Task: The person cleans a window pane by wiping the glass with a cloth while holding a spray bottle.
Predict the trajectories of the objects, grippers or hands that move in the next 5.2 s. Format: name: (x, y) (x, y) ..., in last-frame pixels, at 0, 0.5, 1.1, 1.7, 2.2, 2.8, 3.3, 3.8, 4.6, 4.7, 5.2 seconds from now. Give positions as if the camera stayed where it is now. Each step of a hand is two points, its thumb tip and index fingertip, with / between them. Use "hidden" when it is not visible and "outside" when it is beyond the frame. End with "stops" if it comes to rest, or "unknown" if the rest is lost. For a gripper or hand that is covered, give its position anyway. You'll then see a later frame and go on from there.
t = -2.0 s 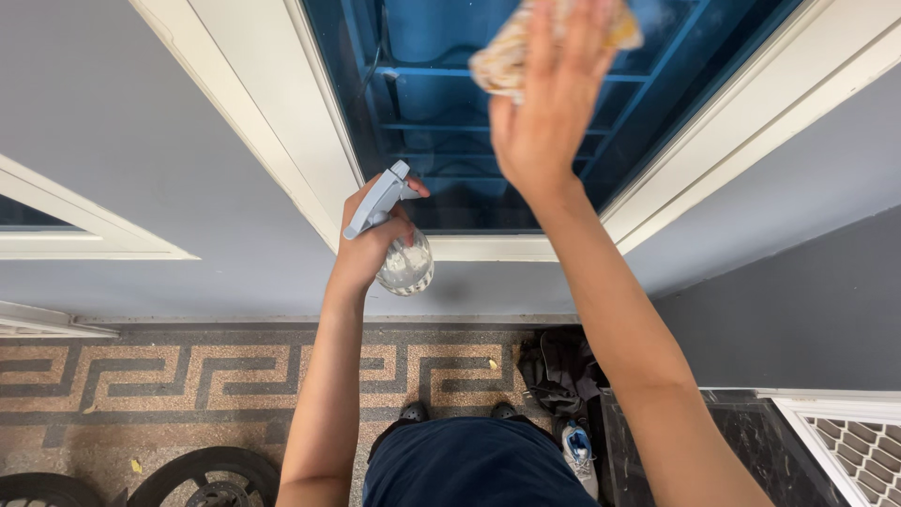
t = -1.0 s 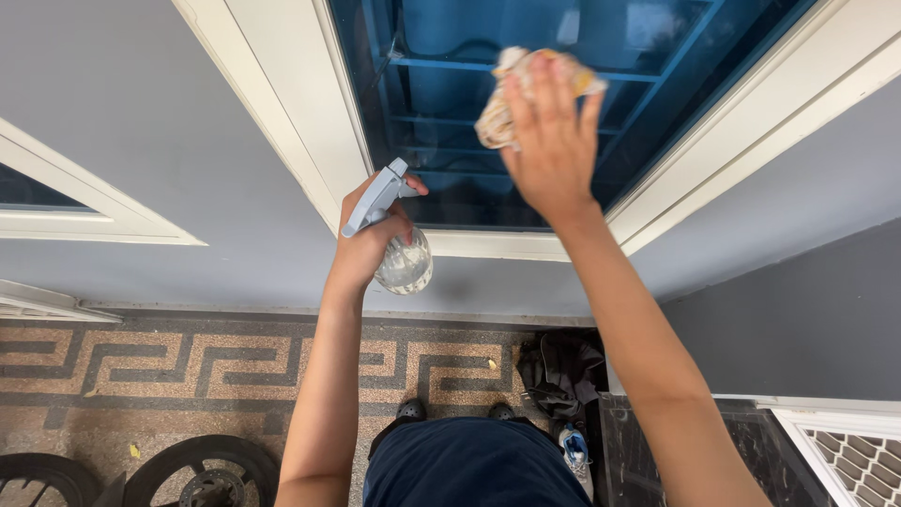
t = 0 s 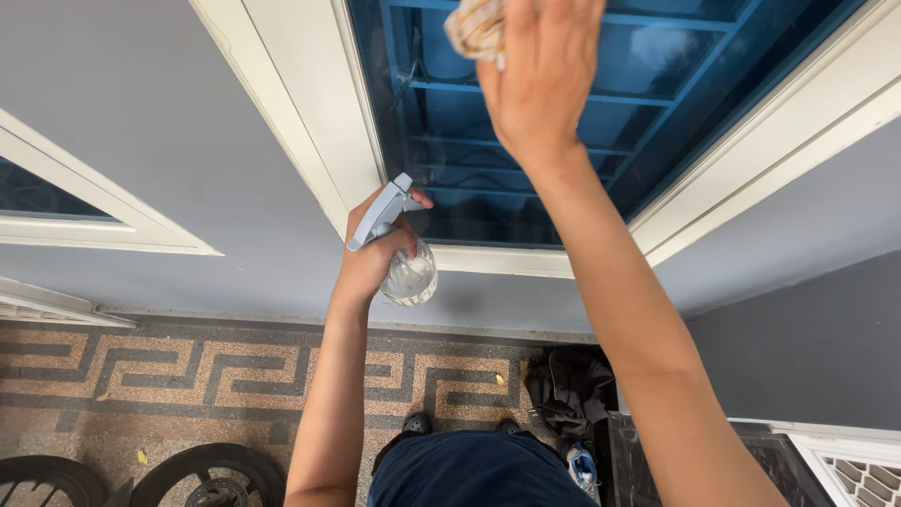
clear spray bottle with grey trigger: (404, 262) (396, 261) (394, 261) (389, 261) (387, 262) (392, 262) (402, 261) (422, 265) (448, 261) (444, 264) (453, 260)
beige and yellow cloth: (486, 25) (546, 24) (545, 39) (504, 45) (471, 98) (441, 88) (442, 31) (595, 4) (560, 56) (633, 90) (595, 33)
left hand: (404, 244)/(423, 204) (399, 241)/(414, 203) (397, 240)/(412, 202) (390, 240)/(407, 201) (389, 241)/(404, 205) (395, 243)/(409, 206) (407, 240)/(421, 201) (426, 246)/(442, 209) (451, 243)/(469, 205) (448, 246)/(466, 209) (458, 243)/(479, 208)
right hand: (498, 61)/outside (532, 52)/outside (499, 85)/(524, 18) (479, 106)/(470, 34) (459, 145)/(447, 84) (452, 137)/(424, 78) (469, 85)/(461, 2) (602, 24)/outside (528, 116)/(543, 49) (579, 119)/(621, 60) (589, 67)/outside

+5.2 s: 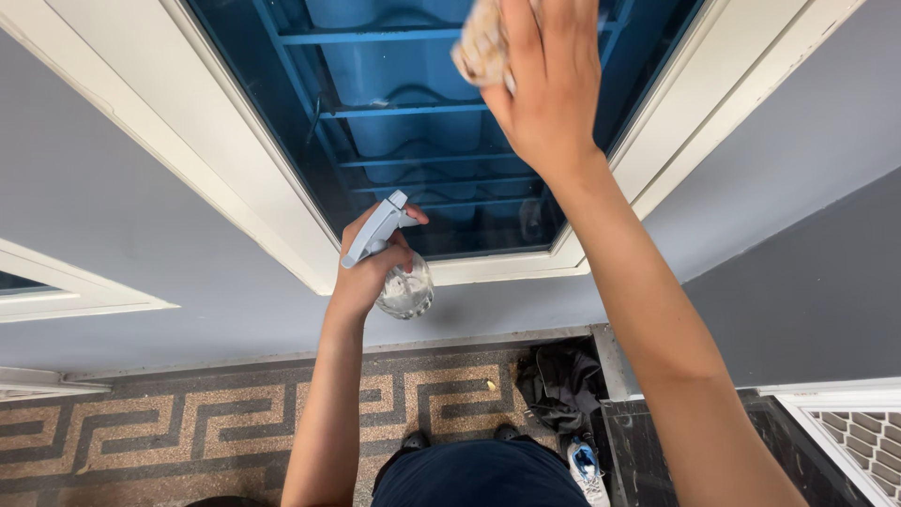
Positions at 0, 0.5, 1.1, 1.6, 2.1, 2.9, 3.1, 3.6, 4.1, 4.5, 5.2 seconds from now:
clear spray bottle with grey trigger: (400, 276) (388, 277) (374, 281) (370, 283) (346, 283) (327, 257) (312, 231) (317, 216) (323, 218) (335, 235) (361, 235)
beige and yellow cloth: (493, 39) (469, 11) outside outside (461, 8) outside (373, 23) outside (388, 16) (442, 46) (593, 31)
left hand: (403, 259)/(417, 221) (386, 260)/(402, 222) (373, 264)/(385, 226) (370, 267)/(383, 230) (346, 266)/(360, 227) (326, 233)/(340, 189) (313, 208)/(323, 158) (322, 185)/(335, 141) (326, 190)/(332, 140) (336, 208)/(349, 164) (364, 211)/(377, 167)

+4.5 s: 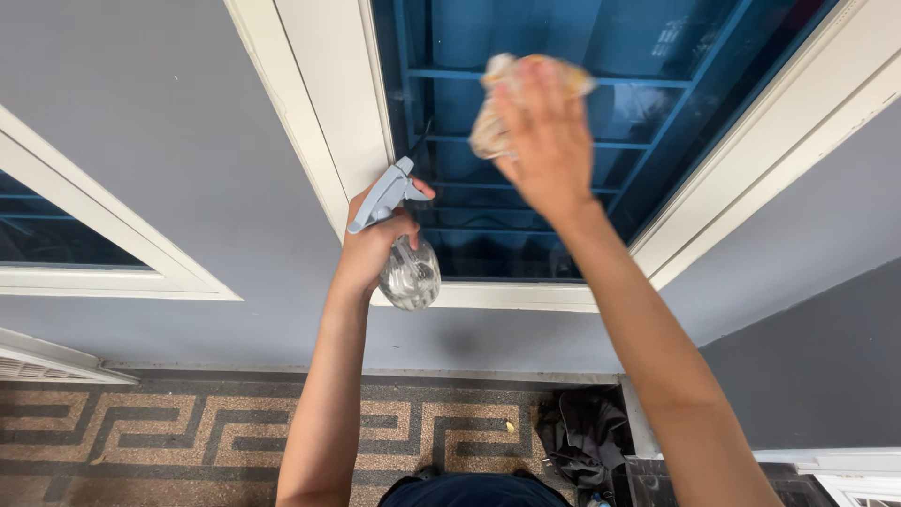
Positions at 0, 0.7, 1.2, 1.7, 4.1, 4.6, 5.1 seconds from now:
clear spray bottle with grey trigger: (404, 255) (429, 257) (437, 258) (434, 248) (395, 260) stops
beige and yellow cloth: (524, 99) (665, 100) (666, 62) (570, 18) hidden hidden hidden
left hand: (409, 230)/(427, 193) (435, 236)/(453, 198) (441, 238)/(459, 200) (439, 228)/(460, 190) (398, 239)/(415, 198) stops
right hand: (497, 149)/(499, 81) (614, 127)/(667, 77) (619, 108)/(656, 35) (574, 36)/outside unknown

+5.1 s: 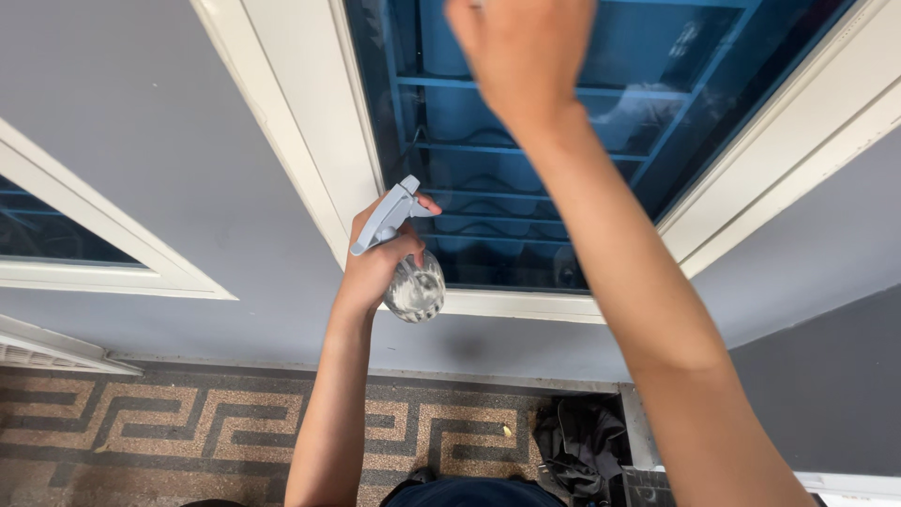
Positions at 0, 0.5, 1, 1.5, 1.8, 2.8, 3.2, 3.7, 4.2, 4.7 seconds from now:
clear spray bottle with grey trigger: (408, 270) (411, 290) (432, 304) (454, 317) (464, 307) (460, 310) (458, 305) (448, 314) (438, 346) (419, 322)
beige and yellow cloth: hidden (609, 82) (555, 165) (574, 178) (648, 191) (575, 221) (633, 163) (649, 176) (610, 234) (535, 235)
left hand: (412, 250)/(430, 211) (413, 266)/(427, 230) (431, 287)/(448, 247) (458, 299)/(471, 263) (471, 290)/(487, 255) (464, 293)/(479, 258) (462, 289)/(478, 255) (450, 296)/(467, 263) (454, 318)/(470, 298) (423, 304)/(437, 269)

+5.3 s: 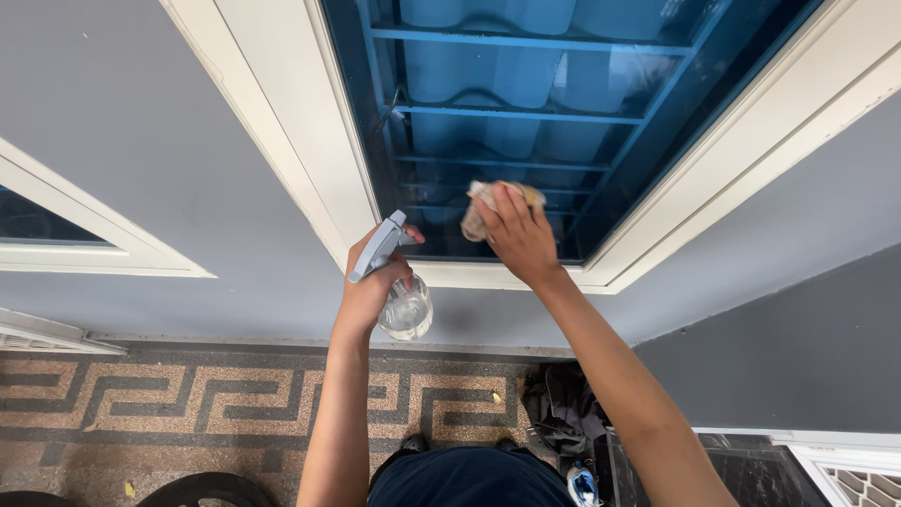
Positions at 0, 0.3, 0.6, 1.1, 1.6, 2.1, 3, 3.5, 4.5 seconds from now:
beige and yellow cloth: (497, 207) (560, 146) (482, 187) (478, 139) (538, 139) (498, 200) (477, 82) (493, 158) (407, 182)
right hand: (493, 223)/(487, 192) (517, 170)/(546, 135) (476, 209)/(472, 175) (460, 178)/(465, 131) (505, 171)/(518, 129) (483, 217)/(472, 188) (454, 144)/(453, 80) (477, 186)/(466, 148) (407, 217)/(401, 182)

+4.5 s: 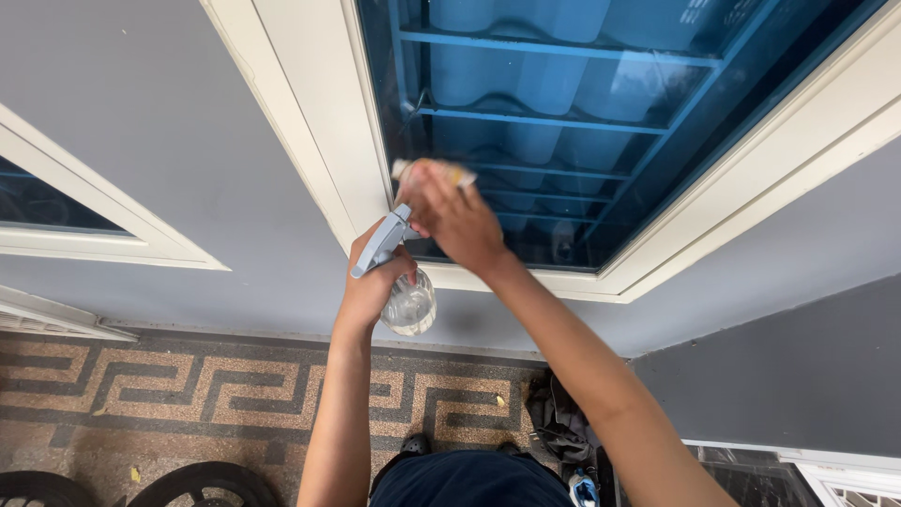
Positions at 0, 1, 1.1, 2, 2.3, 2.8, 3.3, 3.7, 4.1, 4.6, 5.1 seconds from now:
clear spray bottle with grey trigger: (404, 287) (433, 288) (442, 288) (465, 290) (464, 292) (467, 293) (459, 298) (458, 301) (462, 309) (461, 309) (458, 318)
beige and yellow cloth: (428, 180) (587, 205) (606, 172) (559, 212) (643, 195) (602, 233) (616, 234) (610, 233) (564, 261) (548, 242) (584, 223)
left hand: (407, 269)/(418, 233) (438, 268)/(456, 237) (446, 268)/(466, 237) (472, 270)/(491, 237) (471, 274)/(491, 241) (474, 276)/(494, 242) (468, 281)/(484, 248) (464, 283)/(481, 250) (469, 291)/(485, 260) (471, 291)/(488, 265) (466, 300)/(484, 274)
right hand: (426, 214)/(422, 180) (559, 216)/(570, 189) (569, 194)/(596, 163) (549, 232)/(553, 200) (606, 206)/(654, 178) (574, 241)/(607, 216) (593, 240)/(639, 217) (581, 238)/(620, 220) (553, 275)/(553, 246) (545, 256)/(539, 232) (564, 239)/(579, 216)

